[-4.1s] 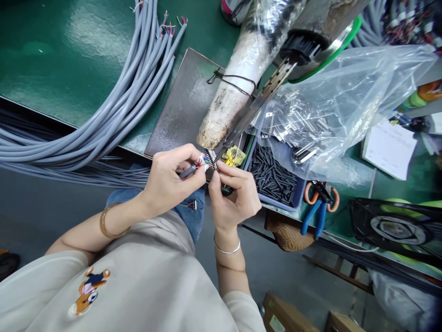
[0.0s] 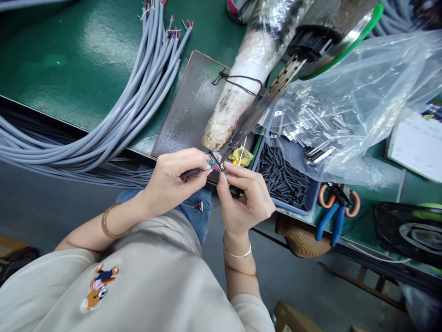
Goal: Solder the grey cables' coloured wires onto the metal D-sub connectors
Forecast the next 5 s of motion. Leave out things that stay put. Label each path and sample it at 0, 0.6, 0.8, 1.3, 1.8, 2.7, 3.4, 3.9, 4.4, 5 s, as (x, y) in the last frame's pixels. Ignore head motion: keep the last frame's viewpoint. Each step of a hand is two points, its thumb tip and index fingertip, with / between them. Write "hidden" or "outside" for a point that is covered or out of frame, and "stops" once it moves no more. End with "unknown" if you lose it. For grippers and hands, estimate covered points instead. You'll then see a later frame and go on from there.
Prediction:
grey cable with D-sub connector: (215, 163) (213, 162) (215, 165) (224, 188) (221, 196) (213, 197) (217, 197) (220, 195) (217, 193) (217, 190)
black heat-shrink sleeve: hidden hidden hidden hidden hidden hidden hidden hidden (284, 178) (228, 193)
thin solder wire: (243, 150) (242, 150) (243, 150) hidden hidden hidden (266, 172) hidden hidden hidden
left hand: (208, 170)/(204, 182) (206, 169)/(205, 180) (207, 174)/(208, 184) (207, 197)/(202, 192) (202, 203)/(206, 200) (197, 196)/(200, 198) (202, 200)/(212, 200) (203, 203)/(203, 195) (210, 200)/(204, 190) (213, 197)/(206, 191)
right hand: (219, 174)/(222, 181) (219, 174)/(221, 180) (221, 179)/(223, 182) (227, 194)/(231, 201) (226, 198)/(230, 207) (222, 194)/(227, 202) (237, 204)/(242, 196) (278, 188)/(271, 191) (284, 177)/(286, 184) (236, 193)/(230, 194)

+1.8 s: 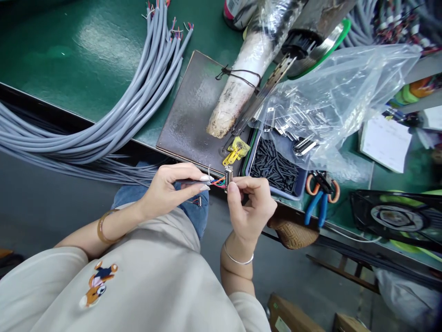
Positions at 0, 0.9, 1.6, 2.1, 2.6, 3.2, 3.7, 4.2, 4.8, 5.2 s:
grey cable with D-sub connector: (225, 181) (217, 182) (221, 182) (224, 180) (223, 177) (222, 175) (216, 177) (220, 165) (218, 159) (217, 159)
black heat-shrink sleeve: hidden hidden hidden hidden (278, 167) (232, 177) (215, 180) hidden hidden hidden
left hand: (208, 187)/(212, 184) (204, 181)/(205, 184) (207, 186)/(216, 185) (209, 188)/(207, 181) (217, 182)/(209, 176) (219, 180)/(212, 177) (214, 191)/(213, 174) (214, 170)/(207, 171) (214, 166)/(210, 169) (216, 162)/(211, 164)
right hand: (229, 183)/(233, 191) (225, 180)/(231, 186) (240, 187)/(245, 178) (274, 173)/(268, 178) (278, 166)/(279, 173) (240, 176)/(233, 178) (222, 183)/(215, 181) (233, 179)/(237, 180) (225, 169)/(226, 170) (226, 169)/(229, 171)

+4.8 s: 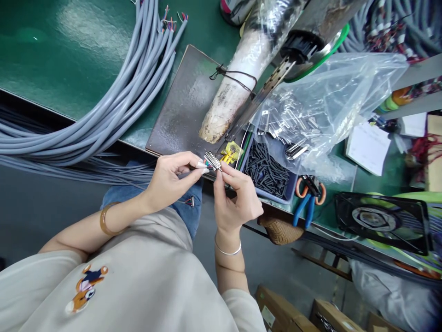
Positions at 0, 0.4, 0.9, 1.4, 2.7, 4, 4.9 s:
grey cable with D-sub connector: (211, 163) (209, 165) (207, 163) (209, 165) (210, 154) (208, 155) (212, 175)
thin solder wire: hidden hidden hidden (256, 159) (239, 142) (236, 144) (235, 150)
left hand: (207, 171)/(202, 174) (208, 168)/(203, 170) (205, 172)/(204, 176) (206, 171)/(200, 172) (205, 156)/(208, 164) (205, 158)/(205, 168) (210, 175)/(202, 180)
right hand: (218, 174)/(218, 175) (218, 174)/(221, 177) (214, 174)/(217, 175) (272, 194)/(289, 192) (217, 171)/(222, 175) (214, 169)/(217, 175) (217, 178)/(219, 182)

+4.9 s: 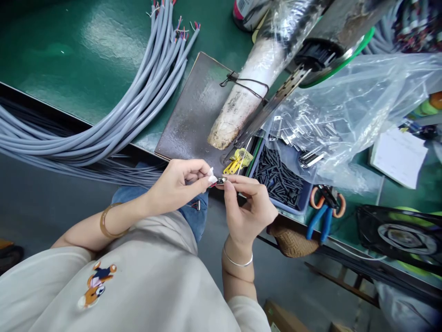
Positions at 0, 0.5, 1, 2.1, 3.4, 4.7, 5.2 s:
grey cable with D-sub connector: (220, 181) (213, 208) (195, 206) stops
grey cable with coloured wires: hidden hidden hidden (220, 190) (204, 179) (208, 181) (205, 182)
left hand: (218, 181)/(209, 185) (205, 211)/(204, 215) (168, 107)/(159, 104) (221, 207)/(220, 199) (209, 189)/(201, 182) (215, 192)/(207, 182) (211, 183)/(204, 194)
right hand: (224, 184)/(226, 189) (263, 203)/(253, 206) unknown

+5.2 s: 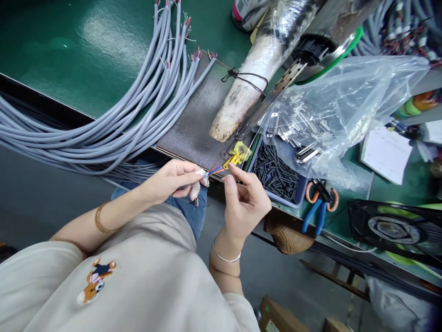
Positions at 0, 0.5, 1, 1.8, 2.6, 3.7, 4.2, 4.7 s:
grey cable with coloured wires: (207, 174) (206, 173) (209, 171) (208, 181) (198, 172) (200, 194) (200, 189) (206, 179)
metal D-sub connector: hidden hidden hidden hidden hidden hidden (302, 154) (219, 179)
left hand: (213, 173)/(205, 187) (218, 177)/(203, 182) (217, 180)/(208, 172) (225, 192)/(205, 187) (210, 179)/(196, 178) (210, 206)/(199, 203) (211, 199)/(198, 194) (216, 186)/(204, 183)
right hand: (228, 177)/(226, 167) (220, 176)/(218, 180) (218, 177)/(216, 182) (216, 187)/(214, 194) (273, 203)/(265, 187) unknown

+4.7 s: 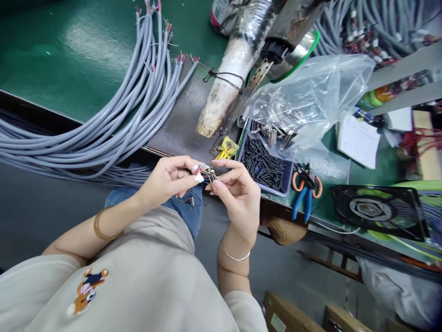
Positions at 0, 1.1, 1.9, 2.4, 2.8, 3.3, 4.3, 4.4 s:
grey cable with coloured wires: (197, 173) (200, 158) (201, 151) stops
metal D-sub connector: (209, 173) (215, 161) (216, 152) (215, 155) (215, 152) (212, 153) (215, 150) (215, 150)
left hand: (206, 179)/(195, 178) (209, 165)/(199, 165) (212, 156)/(202, 157) (209, 158)/(198, 159) (211, 157)/(199, 158) (212, 156)/(200, 158) (212, 155)/(204, 158) (212, 155)/(205, 158)
right hand: (212, 182)/(217, 187) (221, 169)/(222, 177) (222, 162)/(222, 172) (219, 165)/(221, 174) (219, 162)/(220, 171) (215, 165)/(216, 173) (213, 159)/(216, 166) (212, 159)/(215, 165)

